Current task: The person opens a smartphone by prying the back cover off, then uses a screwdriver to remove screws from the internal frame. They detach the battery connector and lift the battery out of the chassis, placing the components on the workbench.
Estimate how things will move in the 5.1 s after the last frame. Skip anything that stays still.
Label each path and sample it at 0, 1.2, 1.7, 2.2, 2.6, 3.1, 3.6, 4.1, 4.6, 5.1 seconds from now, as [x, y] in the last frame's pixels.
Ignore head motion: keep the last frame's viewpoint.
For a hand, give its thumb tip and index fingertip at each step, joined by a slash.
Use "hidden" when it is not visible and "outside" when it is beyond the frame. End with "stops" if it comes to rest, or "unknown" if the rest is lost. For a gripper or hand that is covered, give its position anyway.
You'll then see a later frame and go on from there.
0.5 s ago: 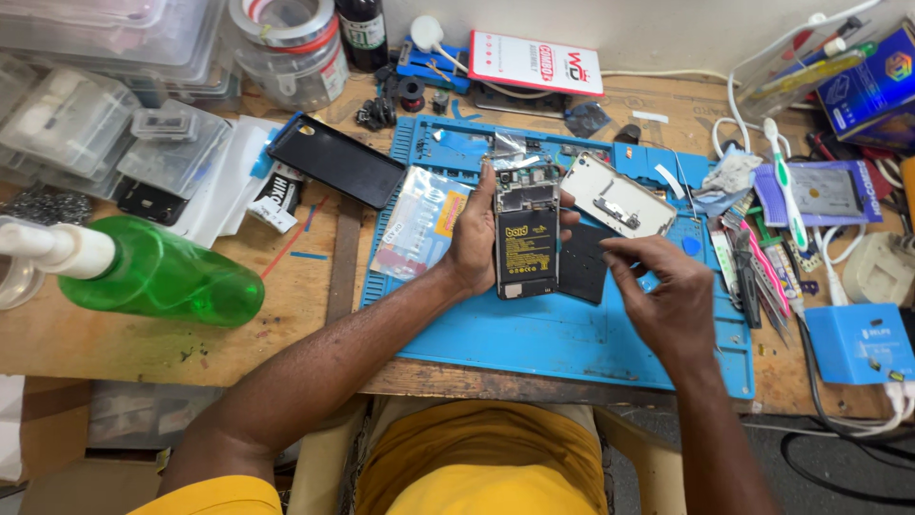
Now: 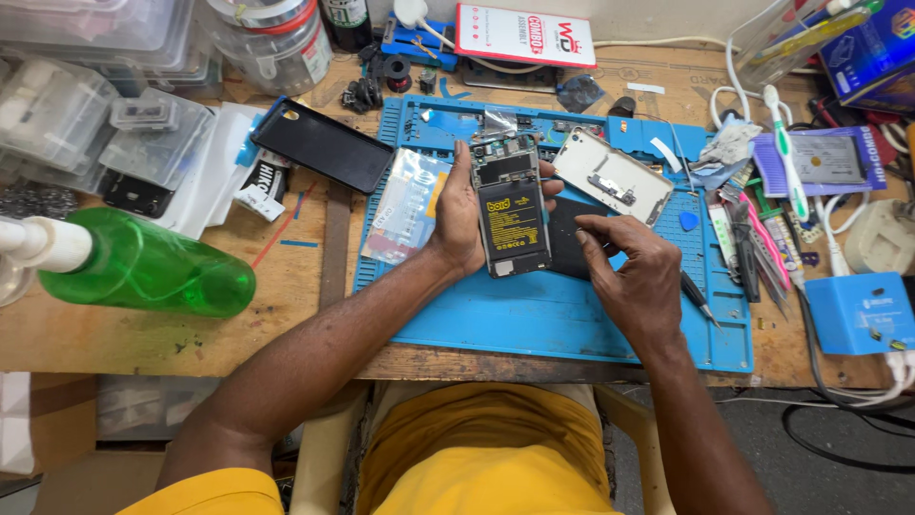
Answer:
opened smartphone with black and yellow battery: [510, 205] [507, 205] [508, 204] [491, 202] [491, 201] [496, 204] [495, 206] stops
flat metal pry tool: [721, 233] [741, 226] [646, 294] [811, 344] [715, 347] [706, 366] [687, 368] [693, 354] [679, 350] [645, 356]
left hand: [454, 143]/[537, 159] [447, 142]/[532, 157] [446, 143]/[531, 155] [431, 146]/[509, 155] [435, 148]/[509, 140] [440, 149]/[512, 141] [439, 145]/[514, 132] [438, 145]/[512, 132] [439, 149]/[514, 137] [444, 146]/[518, 136]
right hand: [580, 236]/[578, 218] [760, 246]/[756, 219] [626, 298]/[630, 283] [751, 339]/[742, 326] [671, 364]/[689, 361] [698, 372]/[694, 355] [697, 378]/[705, 370] [693, 369]/[712, 363] [655, 353]/[654, 329] [650, 349]/[644, 330]

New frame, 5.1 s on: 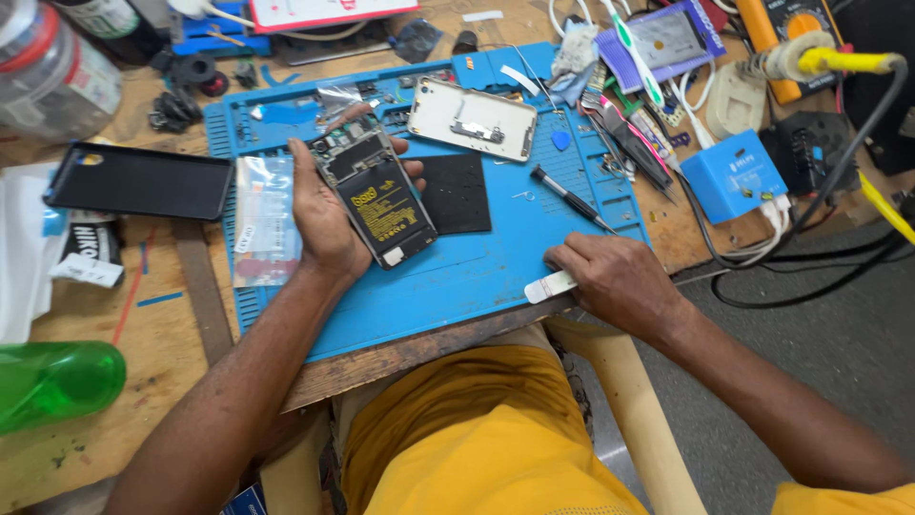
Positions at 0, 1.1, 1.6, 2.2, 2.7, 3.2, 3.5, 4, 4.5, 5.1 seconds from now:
flat metal pry tool: [560, 283] [487, 190] [485, 181] [485, 171] [490, 171] [491, 201] [479, 180] [480, 167] [465, 181] [487, 169]
left hand: [284, 141]/[363, 107] [288, 141]/[382, 120] [286, 142]/[378, 123] [289, 143]/[364, 109] [289, 144]/[366, 111] [290, 144]/[360, 108] [295, 142]/[365, 110] [291, 142]/[363, 108] [298, 146]/[368, 115] [299, 145]/[372, 116]
right hand: [567, 274]/[555, 259] [442, 195]/[441, 182] [440, 196]/[439, 184] [450, 187]/[443, 178] [446, 196]/[443, 185] [447, 211]/[449, 194] [453, 195]/[443, 190] [429, 175]/[431, 158] [429, 181]/[429, 165] [438, 182]/[441, 166]

